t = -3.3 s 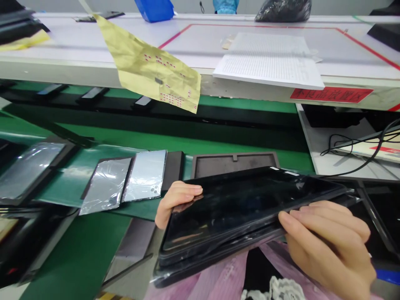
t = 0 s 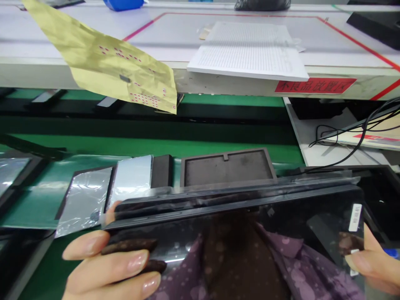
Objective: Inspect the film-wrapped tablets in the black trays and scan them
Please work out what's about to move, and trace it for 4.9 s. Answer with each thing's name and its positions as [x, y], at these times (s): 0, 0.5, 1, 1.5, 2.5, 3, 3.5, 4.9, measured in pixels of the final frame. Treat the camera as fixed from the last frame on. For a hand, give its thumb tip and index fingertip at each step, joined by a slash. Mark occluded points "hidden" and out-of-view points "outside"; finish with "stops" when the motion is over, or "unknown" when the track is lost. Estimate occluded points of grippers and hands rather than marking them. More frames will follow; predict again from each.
film-wrapped tablet with two labels: hidden hidden [226, 186] [248, 180] [250, 181] [254, 157] [290, 142] [279, 148]
film-wrapped tablet with two labels: hidden hidden [245, 148] [200, 185] [207, 187] [211, 143] [280, 124] [269, 125]
black two-slot foam tray: [227, 170] [227, 170] [227, 170] [227, 170] [228, 185] [231, 151] [284, 133] [274, 138]
film-wrapped gray tablet: hidden hidden hidden hidden hidden [252, 193] [252, 193] [240, 193]

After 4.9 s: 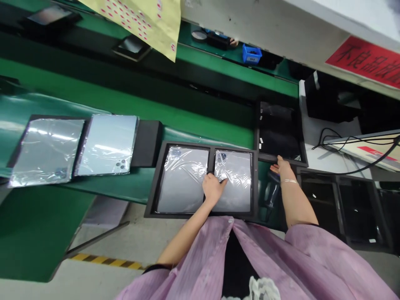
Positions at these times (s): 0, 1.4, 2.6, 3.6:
film-wrapped tablet with two labels: [277, 117] hidden hidden [289, 118]
black two-slot foam tray: [279, 131] [312, 96] stops
film-wrapped gray tablet: [233, 181] [310, 219] [287, 243] [190, 199]
film-wrapped gray tablet: [183, 179] [183, 179] [183, 179] [244, 179]
left hand: [225, 179]/[214, 177] [255, 270]/outside [195, 140]/[191, 148] [180, 169]/[177, 164]

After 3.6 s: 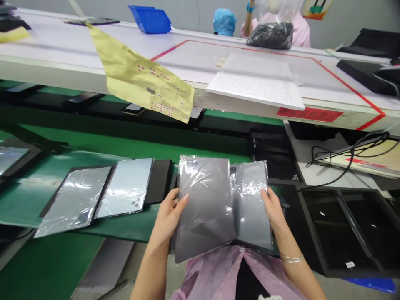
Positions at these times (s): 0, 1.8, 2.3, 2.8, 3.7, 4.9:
film-wrapped gray tablet: [204, 208] hidden hidden [244, 143] [235, 233] [225, 220]
film-wrapped gray tablet: [251, 204] hidden hidden [254, 219] [215, 273] [220, 254]

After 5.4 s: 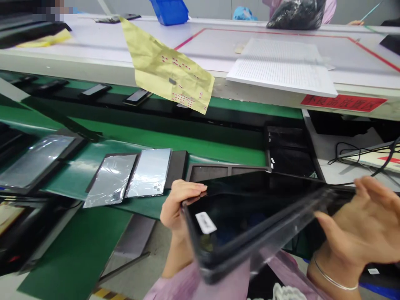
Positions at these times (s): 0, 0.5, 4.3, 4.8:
film-wrapped gray tablet: [250, 212] [255, 209] [251, 244] [249, 251]
film-wrapped gray tablet: [262, 243] [257, 246] [246, 191] [245, 197]
right hand: [317, 212]/[351, 205] [326, 237]/[321, 215] [362, 250]/[330, 182] [358, 247]/[329, 183]

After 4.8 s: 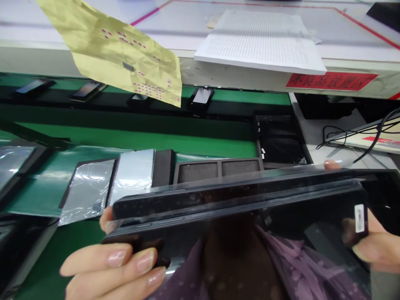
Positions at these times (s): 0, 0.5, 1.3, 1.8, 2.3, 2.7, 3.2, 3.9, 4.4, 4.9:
black two-slot foam tray: [219, 171] [219, 171] [219, 171] [223, 198] [222, 196] [222, 195] [225, 194] [218, 196] [224, 200] [220, 208]
film-wrapped gray tablet: [241, 254] [215, 186] [246, 189] [242, 190] [243, 189] [242, 189] [241, 189] [242, 189] [243, 188] [245, 193]
film-wrapped gray tablet: [234, 195] [235, 144] [194, 197] [200, 195] [200, 193] [199, 194] [198, 195] [198, 195] [197, 193] [200, 197]
handheld barcode scanner: hidden hidden [287, 193] [286, 195] [285, 243] [280, 244] [276, 241] [240, 238] [238, 243] [239, 253]
right hand: [350, 242]/[319, 174] [278, 193]/[278, 172] [267, 205]/[266, 196] [282, 192]/[286, 190] [277, 243]/[280, 244] [273, 243]/[277, 241] [269, 241]/[271, 236] [231, 240]/[233, 232] [228, 246]/[232, 241] [230, 250]/[232, 249]

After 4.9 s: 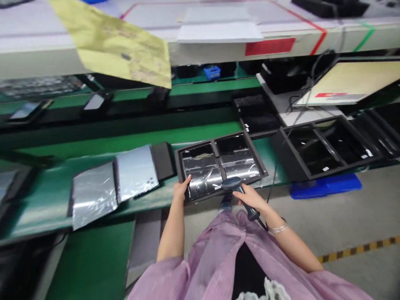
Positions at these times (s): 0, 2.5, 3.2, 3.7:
black two-slot foam tray: [219, 165] [309, 155] [343, 134] [332, 136]
film-wrapped gray tablet: [238, 158] [337, 153] [363, 125] [337, 129]
film-wrapped gray tablet: [201, 171] [288, 158] [323, 142] [317, 142]
handheld barcode scanner: [241, 194] hidden [266, 150] [266, 150]
right hand: [234, 193]/[235, 192] [378, 156]/[372, 159] unknown

